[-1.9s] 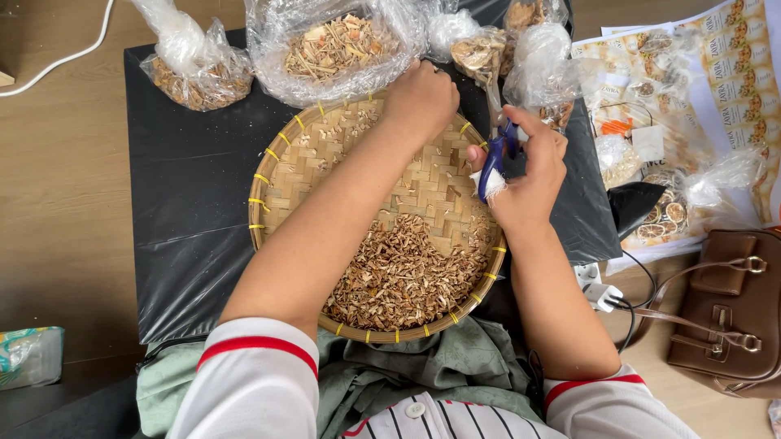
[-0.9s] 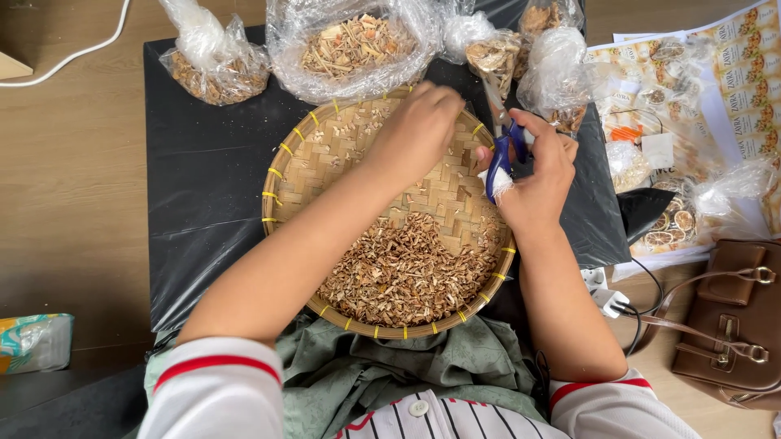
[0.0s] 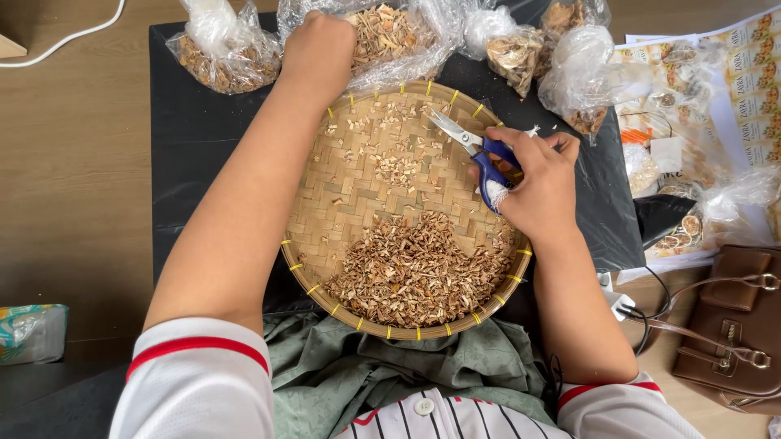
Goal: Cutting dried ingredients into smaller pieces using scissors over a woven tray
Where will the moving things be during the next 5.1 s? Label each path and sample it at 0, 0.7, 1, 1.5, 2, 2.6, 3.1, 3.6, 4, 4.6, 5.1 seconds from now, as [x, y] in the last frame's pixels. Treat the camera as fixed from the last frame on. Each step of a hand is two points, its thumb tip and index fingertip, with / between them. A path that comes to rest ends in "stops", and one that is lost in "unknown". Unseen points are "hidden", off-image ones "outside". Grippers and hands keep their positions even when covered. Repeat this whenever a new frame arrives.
blue-handled scissors: [480, 149] [511, 144] [447, 172] [437, 183] [438, 187] [439, 195] [440, 192] [441, 196] stops
pale dried root stick: hidden [387, 141] [391, 140] [391, 147] [390, 149] [391, 159] stops
left hand: [328, 49]/[333, 46] [375, 160]/[379, 152] [378, 156]/[383, 148] [381, 160]/[384, 153] [381, 160]/[384, 154] [376, 169]/[383, 165] stops
right hand: [474, 167]/[488, 134] [478, 161]/[518, 125] [427, 208]/[460, 145] [425, 217]/[444, 179] [428, 220]/[441, 194] [430, 215]/[448, 224] [433, 216]/[450, 232] stops

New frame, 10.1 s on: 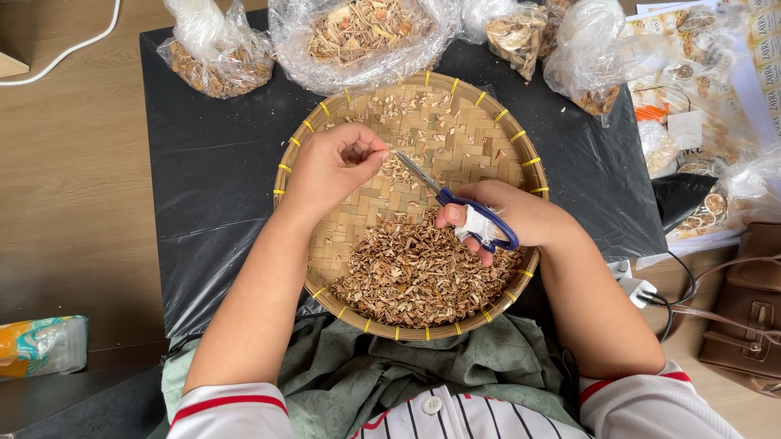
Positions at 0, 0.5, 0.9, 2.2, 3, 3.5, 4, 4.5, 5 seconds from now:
blue-handled scissors: [444, 195] [444, 192] [445, 192] [444, 194] [445, 191] [442, 196] [442, 197] [458, 166] [464, 171]
left hand: [378, 162]/[382, 154] [380, 170]/[386, 161] [378, 171]/[382, 166] [384, 167]/[385, 163] [381, 162]/[381, 158] [383, 165]/[383, 159] [384, 167]/[385, 163] [374, 164]/[386, 151] [346, 122]/[350, 106]
right hand: [442, 209]/[449, 229] [441, 206]/[450, 228] [444, 208]/[449, 230] [443, 206]/[450, 228] [445, 202]/[450, 227] [441, 210]/[450, 231] [440, 214]/[451, 231] [451, 190]/[445, 194] [460, 209]/[483, 149]

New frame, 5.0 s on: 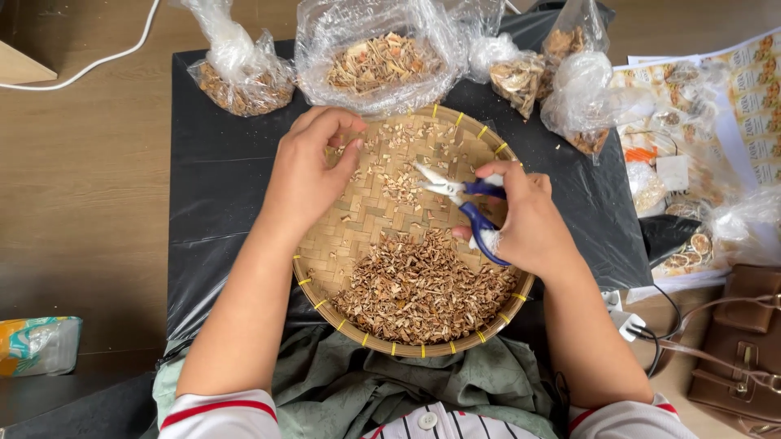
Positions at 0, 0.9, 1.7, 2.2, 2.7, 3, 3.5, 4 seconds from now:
blue-handled scissors: [464, 195] [444, 194] [442, 196] [455, 180] [435, 214] [427, 214] [431, 215] [435, 213]
pale dried root sliver: hidden hidden [349, 43] [364, 101] [385, 176] [383, 180] [395, 186] [391, 176]
left hand: [358, 146]/[363, 132] [345, 75]/[351, 77] [346, 61]/[354, 32] [359, 107]/[355, 94] [382, 181]/[365, 169] [384, 187]/[367, 175] [388, 193]/[389, 184] [382, 184]/[386, 175]
right hand: [459, 230]/[482, 176] [461, 235]/[464, 178] [462, 233]/[464, 175] [461, 222]/[472, 168] [434, 252]/[445, 209] [428, 253]/[437, 213] [433, 232]/[433, 228] [441, 228]/[433, 225]

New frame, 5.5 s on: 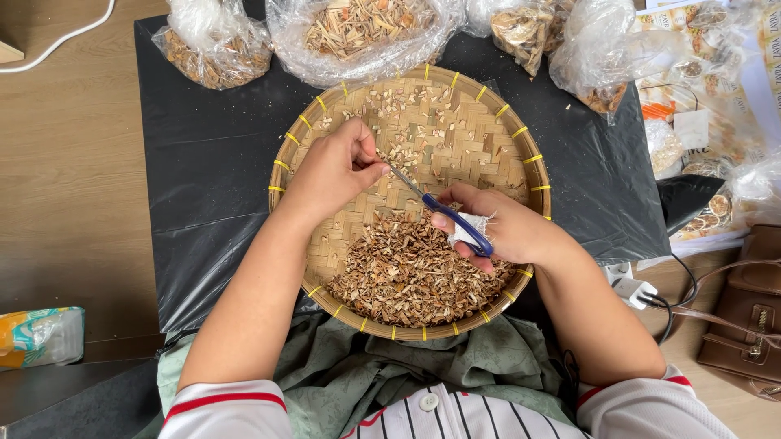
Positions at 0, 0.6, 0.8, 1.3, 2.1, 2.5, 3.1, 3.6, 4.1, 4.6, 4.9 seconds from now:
blue-handled scissors: [431, 202] [444, 167] [468, 154] [467, 155] [463, 157] [465, 156] [436, 188] [439, 189] [437, 192] stops
pale dried root sliver: hidden hidden hidden hidden hidden [352, 6] [393, 154] [398, 155] [387, 154] stops
left hand: [376, 173]/[367, 157] [378, 165]/[381, 150] [380, 151]/[378, 131] [350, 33]/[353, 29] [335, 36]/[341, 33] [347, 25]/[350, 19] [387, 161]/[394, 157] [390, 162]/[392, 163] [376, 160]/[381, 165] [381, 163]/[385, 169] [380, 167]/[384, 176]
right hand: [437, 221]/[438, 219] [443, 209]/[447, 176] [469, 190]/[483, 141] [466, 193]/[487, 148] [474, 194]/[485, 151] [464, 193]/[486, 152] [439, 231]/[454, 179] [439, 220]/[446, 193] [439, 210]/[439, 208] [438, 221]/[440, 215] [436, 219]/[437, 220]

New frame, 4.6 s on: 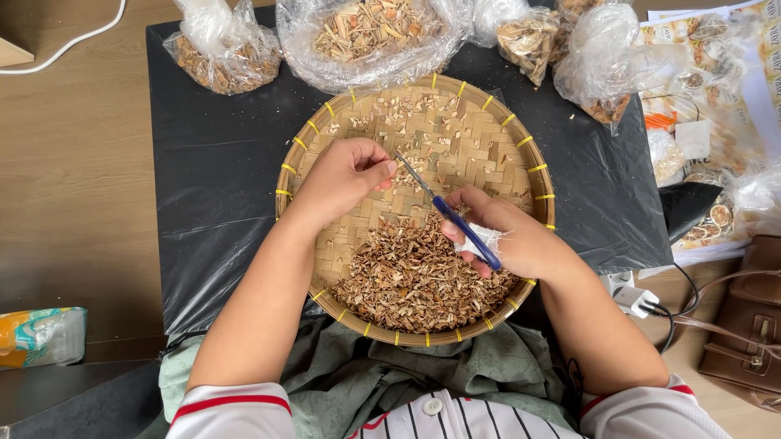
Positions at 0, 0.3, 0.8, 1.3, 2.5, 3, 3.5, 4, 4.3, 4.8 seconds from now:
blue-handled scissors: [439, 202] [440, 204] [442, 205] [440, 205] [473, 167] [476, 164] [470, 166] [469, 168] [468, 169] [454, 185]
thin dried root strip: hidden hidden hidden hidden hidden hidden [366, 17] [368, 25] [368, 20] [386, 172]
left hand: [387, 169]/[391, 175] [386, 173]/[391, 182] [382, 164]/[388, 172] [386, 169]/[391, 179] [372, 47]/[384, 37] [358, 53]/[367, 51] [365, 25]/[367, 26] [363, 34]/[362, 29] [365, 29]/[367, 18] [401, 160]/[396, 147]
right hand: [444, 227]/[445, 221] [442, 225]/[442, 226] [454, 221]/[448, 223] [451, 221]/[446, 226] [467, 209]/[492, 161] [471, 207]/[492, 159] [467, 208]/[489, 159] [467, 208]/[487, 162] [471, 207]/[488, 162] [454, 230]/[472, 173]

